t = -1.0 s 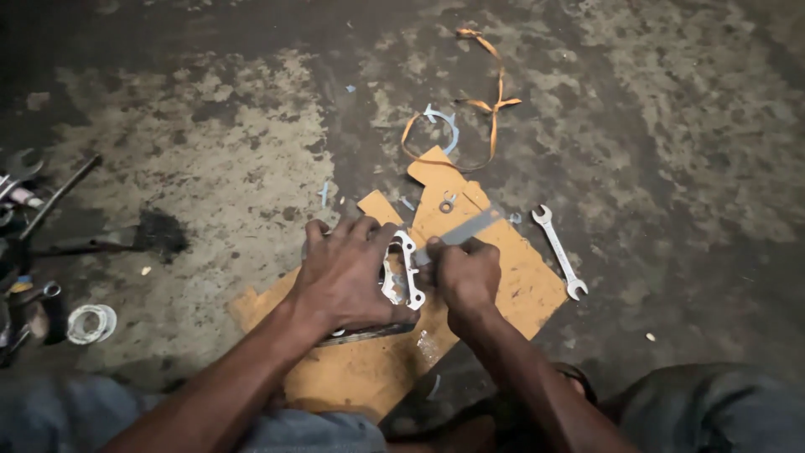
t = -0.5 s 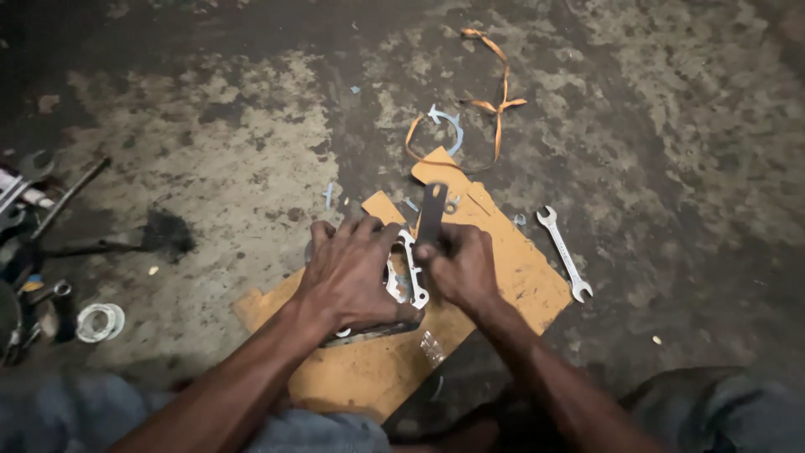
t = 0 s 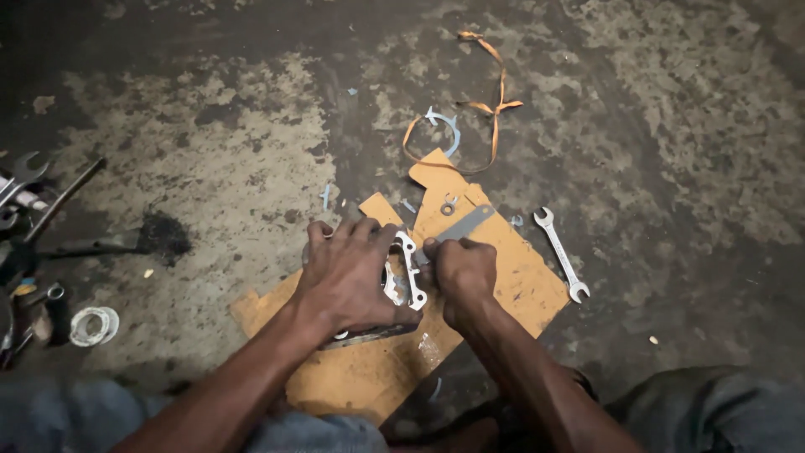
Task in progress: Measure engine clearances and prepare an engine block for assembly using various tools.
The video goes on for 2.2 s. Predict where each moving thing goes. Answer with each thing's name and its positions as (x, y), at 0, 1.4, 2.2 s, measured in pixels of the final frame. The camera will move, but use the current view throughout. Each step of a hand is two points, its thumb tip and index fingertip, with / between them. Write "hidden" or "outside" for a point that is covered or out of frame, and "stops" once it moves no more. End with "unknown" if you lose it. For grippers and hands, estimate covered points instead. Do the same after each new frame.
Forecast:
flat steel blade: (455, 233) (434, 192) (458, 194)
left hand: (414, 325)/(389, 228) (413, 321)/(391, 230) (379, 325)/(380, 215)
right hand: (433, 240)/(430, 250) (443, 215)/(446, 201) (442, 213)/(444, 212)

